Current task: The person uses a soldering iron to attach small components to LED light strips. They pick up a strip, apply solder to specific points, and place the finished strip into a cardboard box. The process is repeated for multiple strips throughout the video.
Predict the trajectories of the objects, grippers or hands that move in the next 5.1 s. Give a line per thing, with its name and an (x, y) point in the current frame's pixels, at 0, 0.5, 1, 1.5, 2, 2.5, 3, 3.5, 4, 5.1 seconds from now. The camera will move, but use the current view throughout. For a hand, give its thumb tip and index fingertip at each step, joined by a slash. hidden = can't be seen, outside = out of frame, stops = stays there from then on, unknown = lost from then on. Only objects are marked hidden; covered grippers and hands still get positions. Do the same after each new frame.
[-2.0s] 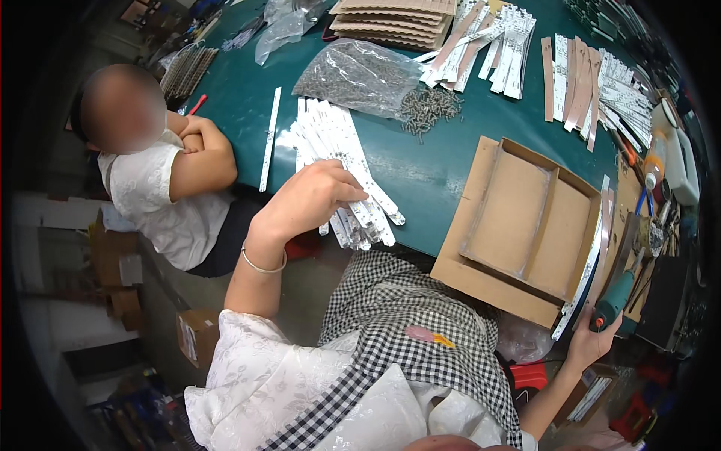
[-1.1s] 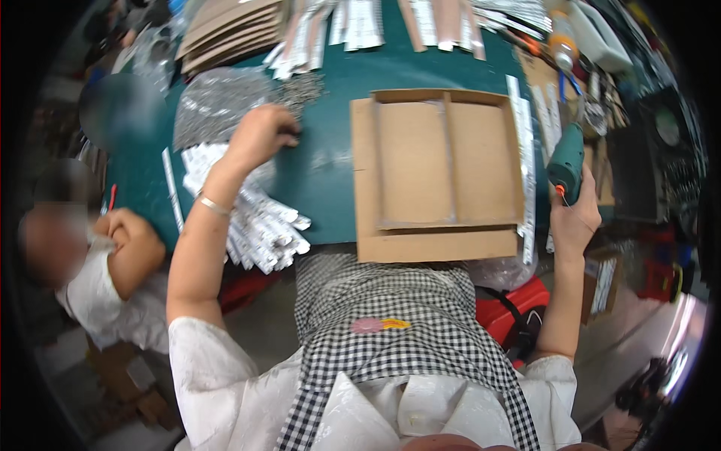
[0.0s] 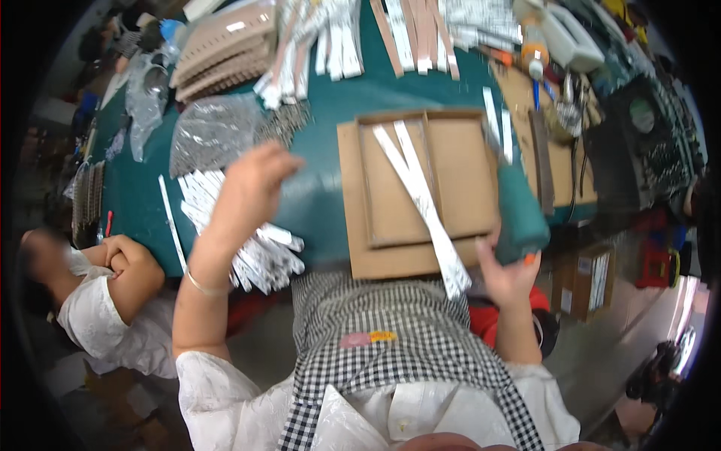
green soldering gun: (518, 209) (503, 233) (498, 253) (503, 277) (500, 215) (491, 212) (470, 209) (486, 203) (488, 202) (467, 179)
white LED strip: (424, 207) (421, 203) (421, 207) (408, 212) stops
small electronic component: hidden hidden hidden hidden (422, 256) (426, 248) (419, 241) (394, 203) (394, 204) (401, 203)
left hand: (284, 176)/(296, 168) (375, 244)/(389, 233) (373, 260)/(373, 256) (379, 252)/(378, 244) (417, 263)/(414, 250) (419, 255)/(418, 245) (403, 243)/(408, 235) (384, 208)/(388, 200) (383, 209)/(389, 202) (388, 208)/(395, 203)
right hand: (477, 245)/(493, 230) (461, 275)/(482, 247) (456, 282)/(487, 254) (453, 301)/(470, 285) (442, 265)/(458, 237) (438, 249)/(448, 239) (428, 249)/(441, 226) (443, 241)/(452, 231) (445, 242)/(453, 234) (429, 227)/(452, 198)

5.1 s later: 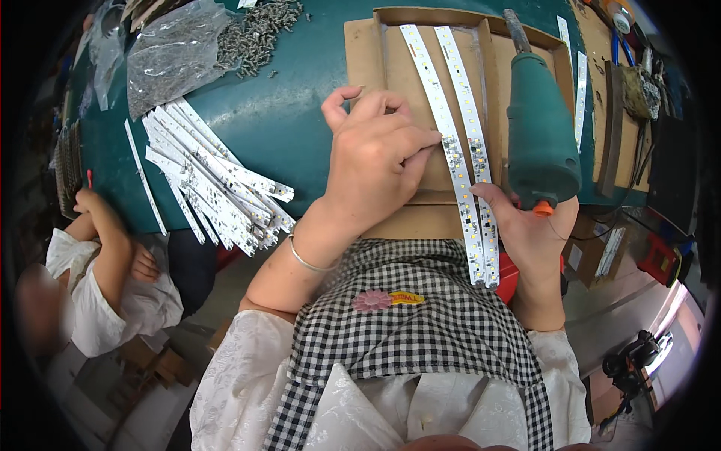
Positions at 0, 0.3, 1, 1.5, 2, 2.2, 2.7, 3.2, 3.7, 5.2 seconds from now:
green soldering gun: (541, 130) (535, 129) (602, 215) (583, 230) (582, 222) (584, 216) (600, 220) (614, 217) (621, 217) (630, 198)
left hand: (422, 143)/(434, 139) (426, 141)/(433, 139) (425, 142)/(434, 142) (424, 146)/(428, 146) (423, 145)/(428, 147) (422, 145)/(427, 147) (422, 145)/(430, 144) (423, 146)/(430, 145) (442, 231)/(462, 223) (197, 168)/(197, 157)
right hand: (477, 180)/(517, 151) (484, 185)/(526, 131) (558, 265)/(575, 197) (540, 283)/(555, 221) (544, 271)/(552, 217) (546, 271)/(551, 218) (563, 277)/(563, 218) (581, 272)/(575, 208) (585, 269)/(582, 206) (586, 250)/(595, 187)

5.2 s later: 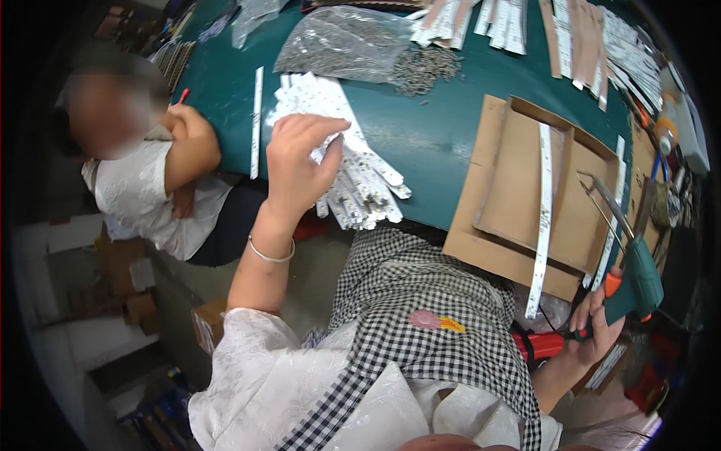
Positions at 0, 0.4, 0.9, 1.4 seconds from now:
green soldering gun: (639, 274) (631, 290) (631, 294) (637, 303)
left hand: (339, 137)/(347, 128) (416, 104)/(414, 94) (394, 101)/(393, 96) (392, 103)/(394, 94)
right hand: (601, 307)/(615, 267) (593, 317)/(606, 278) (597, 316)/(609, 279) (602, 318)/(618, 283)

